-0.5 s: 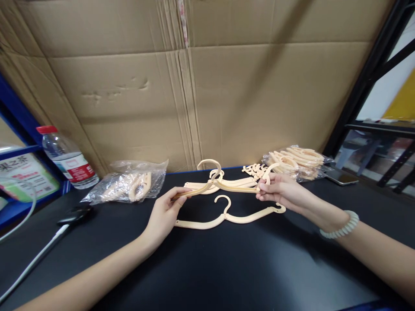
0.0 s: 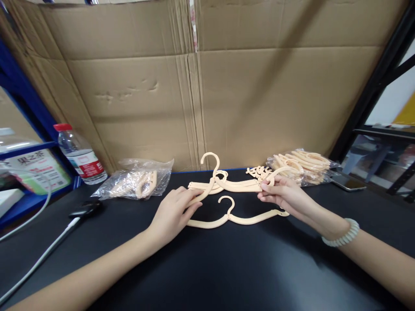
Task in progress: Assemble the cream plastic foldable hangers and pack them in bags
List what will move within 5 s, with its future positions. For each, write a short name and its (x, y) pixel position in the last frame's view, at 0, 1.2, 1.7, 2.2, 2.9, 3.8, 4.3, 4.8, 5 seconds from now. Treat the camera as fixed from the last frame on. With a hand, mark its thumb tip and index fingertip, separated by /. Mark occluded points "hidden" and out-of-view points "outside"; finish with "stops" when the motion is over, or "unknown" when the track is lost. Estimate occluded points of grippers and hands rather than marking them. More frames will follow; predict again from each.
cream plastic foldable hanger: (214, 181) (229, 211) (227, 207) stops
cream plastic hanger body: (224, 181) (224, 181) (224, 181) (224, 181) (224, 181) (223, 184) (223, 184) (223, 174) (220, 171)
left hand: (198, 200)/(202, 194) (199, 220)/(199, 227) (197, 219)/(201, 218) (196, 217)/(195, 223) (185, 193)/(193, 189) (192, 192)/(196, 190) (193, 193)/(195, 192) (191, 190)/(187, 186) (191, 190)/(187, 186)
right hand: (260, 186)/(264, 187) (292, 209)/(292, 210) (283, 201)/(278, 196) (287, 212)/(275, 200) (276, 180)/(272, 182) (275, 175)/(271, 176) (272, 172)/(272, 174) (280, 161)/(281, 162) (274, 165)/(274, 167)

